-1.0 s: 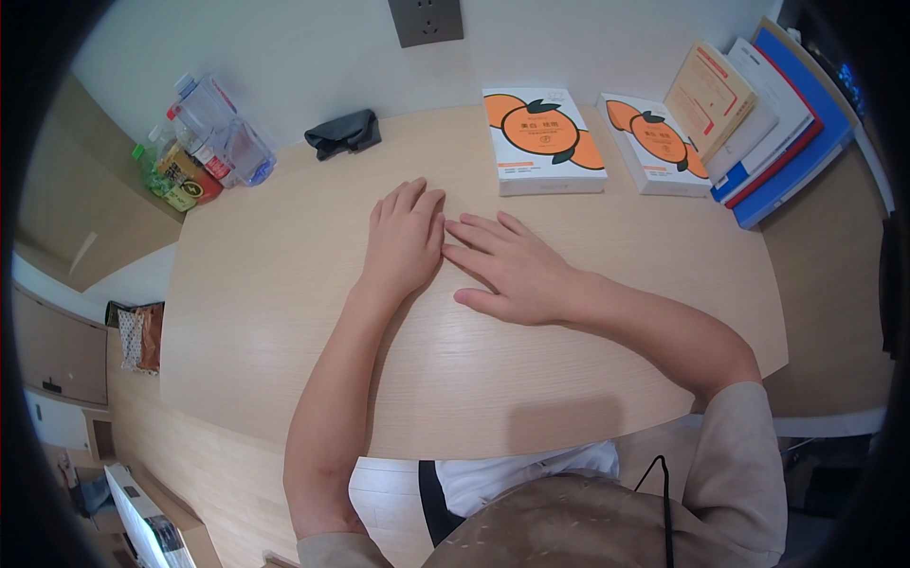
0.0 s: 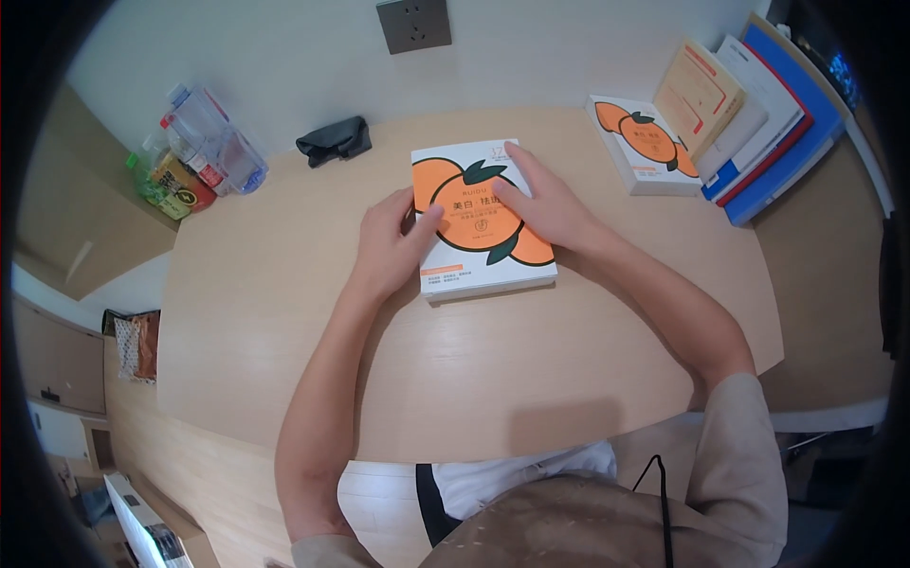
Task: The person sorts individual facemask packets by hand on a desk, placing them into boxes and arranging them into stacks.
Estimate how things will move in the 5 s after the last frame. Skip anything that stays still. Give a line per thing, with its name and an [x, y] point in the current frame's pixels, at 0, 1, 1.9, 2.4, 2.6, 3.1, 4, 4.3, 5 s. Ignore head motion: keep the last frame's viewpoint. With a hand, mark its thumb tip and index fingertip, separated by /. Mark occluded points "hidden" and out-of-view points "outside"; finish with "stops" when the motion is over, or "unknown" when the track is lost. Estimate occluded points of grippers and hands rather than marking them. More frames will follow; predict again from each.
white facemask box with orange print: [481, 220] [451, 233] [465, 220] [430, 302] [401, 315] [336, 280] [456, 177] stops
stack of orange-print facemask packets: hidden hidden hidden hidden hidden [535, 157] [457, 230] [460, 236] [476, 200]
left hand: [435, 202]/[434, 199] [373, 189]/[368, 142] [413, 191]/[352, 126] [405, 225]/[416, 219] [389, 211]/[415, 207] [310, 203]/[335, 188] [347, 170]/[386, 187] [400, 227]/[411, 218] [396, 215]/[402, 203]
right hand: [495, 179]/[509, 144] [540, 187]/[516, 137] [545, 136]/[518, 103] [504, 167]/[470, 203] [493, 180]/[459, 213] [573, 108]/[564, 113] [499, 164]/[488, 173] [501, 166]/[491, 173] [530, 135]/[519, 144]

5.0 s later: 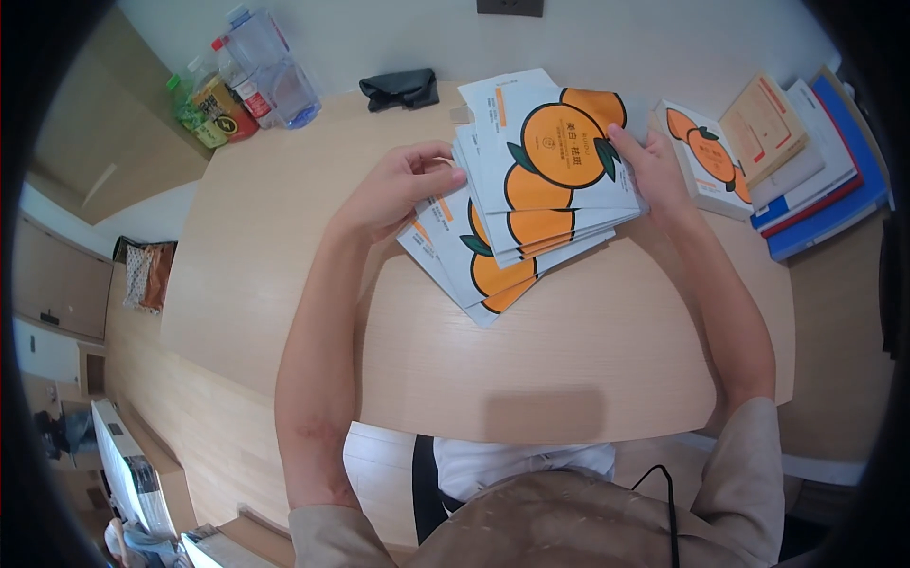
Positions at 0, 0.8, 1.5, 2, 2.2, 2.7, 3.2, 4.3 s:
stack of orange-print facemask packets: [547, 177] [564, 147] [604, 108] [619, 112] [594, 136] stops
stack of orange-print facemask packets: [476, 263] [476, 220] [445, 138] [435, 140] [440, 150] [436, 155] [451, 154] [450, 150]
left hand: [465, 174]/[471, 164] [435, 148]/[442, 143] [373, 118]/[385, 117] [369, 134]/[388, 139] [372, 143]/[391, 153] [360, 142]/[364, 143] [384, 147]/[382, 147] [376, 141]/[375, 142]
right hand: [611, 125]/[596, 132] [625, 121]/[612, 128] [667, 99]/[656, 111] [670, 99]/[660, 109] [645, 117]/[636, 133] [645, 131]/[638, 131] [643, 130]/[636, 134] [648, 125]/[639, 130]

